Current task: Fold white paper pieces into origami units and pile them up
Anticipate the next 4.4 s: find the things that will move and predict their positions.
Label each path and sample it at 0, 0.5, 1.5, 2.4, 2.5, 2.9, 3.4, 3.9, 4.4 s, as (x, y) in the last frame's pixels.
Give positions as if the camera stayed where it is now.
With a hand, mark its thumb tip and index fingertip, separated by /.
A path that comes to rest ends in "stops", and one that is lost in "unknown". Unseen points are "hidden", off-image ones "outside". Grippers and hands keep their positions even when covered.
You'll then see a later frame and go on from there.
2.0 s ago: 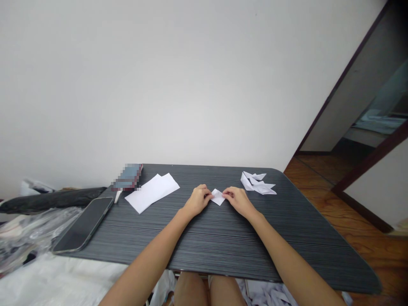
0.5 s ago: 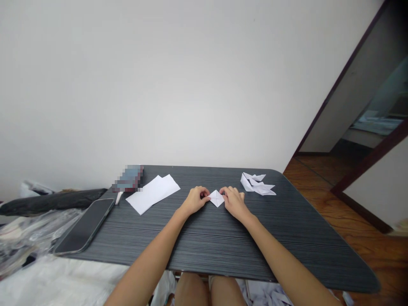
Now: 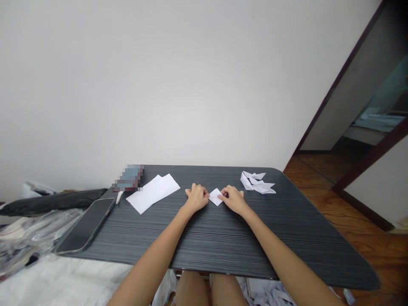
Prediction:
left hand: (207, 194)/(207, 199) (205, 193)/(207, 195) (213, 195)/(213, 193) (212, 196)/(212, 196) (212, 195)/(212, 193) (211, 192)/(212, 194) (211, 196)/(217, 200) (215, 194)/(212, 198) (213, 191)/(215, 194)

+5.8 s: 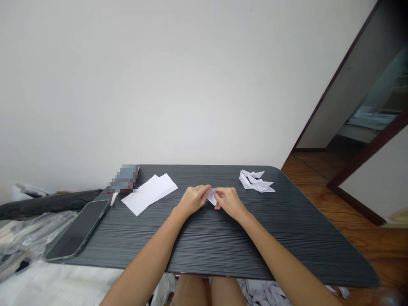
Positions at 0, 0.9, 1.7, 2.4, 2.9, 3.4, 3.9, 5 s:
white origami paper boat: (212, 196) (211, 187) (214, 194) (212, 196) (210, 194) (214, 189) (213, 187) (214, 192)
left hand: (209, 191)/(211, 187) (209, 184)/(208, 185) (216, 191)/(215, 194) (212, 187)/(211, 197) (212, 191)/(213, 193) (209, 189)/(214, 187) (210, 193)/(214, 188) (213, 194)/(214, 191)
right hand: (214, 193)/(208, 196) (216, 189)/(210, 187) (214, 187)/(213, 192) (211, 191)/(213, 197) (213, 189)/(211, 192) (220, 182)/(216, 183) (218, 196)/(215, 191) (214, 195)/(214, 196)

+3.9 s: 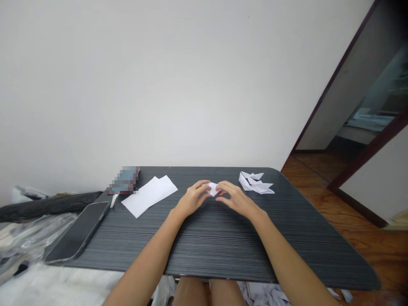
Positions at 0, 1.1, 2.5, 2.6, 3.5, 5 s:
white origami paper boat: (213, 189) (214, 194) (227, 188) (235, 188) (264, 192) (264, 192)
white paper sheet: (152, 196) (152, 196) (152, 196) (152, 196) (149, 195) (211, 193)
left hand: (210, 195)/(214, 190) (213, 196)/(214, 193) (204, 189)/(207, 187) (197, 185)/(200, 183) (171, 189)/(172, 182) (199, 184)/(197, 193)
right hand: (218, 198)/(215, 193) (214, 197)/(214, 198) (233, 190)/(228, 184) (241, 188)/(236, 185) (233, 195)/(229, 192) (222, 188)/(216, 184)

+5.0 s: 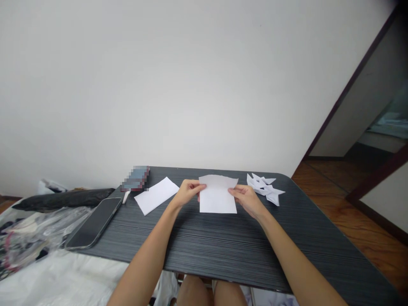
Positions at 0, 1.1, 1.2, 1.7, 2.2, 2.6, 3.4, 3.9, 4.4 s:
white paper sheet: (218, 195) (216, 187) (214, 188) (216, 209) (217, 199) (217, 205) (217, 207) (219, 204) (216, 201)
left hand: (206, 186)/(203, 194) (206, 180)/(204, 181) (204, 181)/(202, 183) (214, 195)/(215, 197) (213, 186)/(214, 187) (215, 189)/(217, 188) (216, 190)/(219, 193) (213, 188)/(216, 190) (211, 186)/(213, 188)
right hand: (229, 190)/(223, 186) (232, 192)/(223, 181) (229, 194)/(220, 183) (224, 192)/(221, 188) (228, 187)/(223, 189) (223, 191)/(219, 193) (223, 192)/(219, 194) (225, 190)/(224, 192) (222, 194)/(220, 196)

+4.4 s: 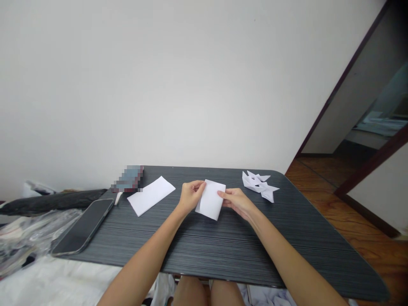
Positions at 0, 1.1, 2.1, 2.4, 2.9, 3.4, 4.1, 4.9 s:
white paper sheet: (211, 200) (202, 191) (219, 203) (220, 194) (209, 188) (213, 199) (215, 203) (216, 206)
left hand: (206, 184)/(208, 186) (194, 177)/(196, 178) (213, 193)/(217, 190) (206, 180)/(218, 186) (213, 191)/(215, 186) (214, 191)/(214, 191) (210, 194)/(217, 193) (216, 195)/(212, 203)
right hand: (217, 192)/(215, 195) (218, 199)/(214, 197) (223, 190)/(218, 188) (224, 187)/(221, 186) (223, 191)/(219, 191) (220, 193)/(219, 195) (220, 193)/(219, 197) (219, 193)/(221, 199)

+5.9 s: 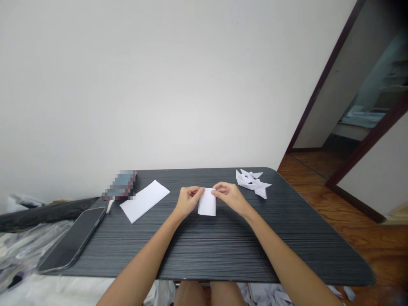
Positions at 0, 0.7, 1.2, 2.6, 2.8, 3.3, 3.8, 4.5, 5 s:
white paper sheet: (207, 202) (208, 201) (206, 210) (216, 208) (216, 208) (212, 197) (214, 191) stops
left hand: (204, 190)/(205, 197) (203, 190)/(203, 198) (206, 195)/(205, 199) (206, 209)/(212, 202) (205, 209)/(211, 202) (205, 195)/(208, 195) (206, 193)/(210, 185) stops
right hand: (211, 193)/(211, 192) (212, 187)/(210, 193) (206, 199)/(206, 206) (215, 198)/(219, 204) (215, 198)/(219, 205) (216, 192)/(212, 185) (216, 187)/(214, 189) (215, 186)/(220, 182) (215, 190)/(220, 170)

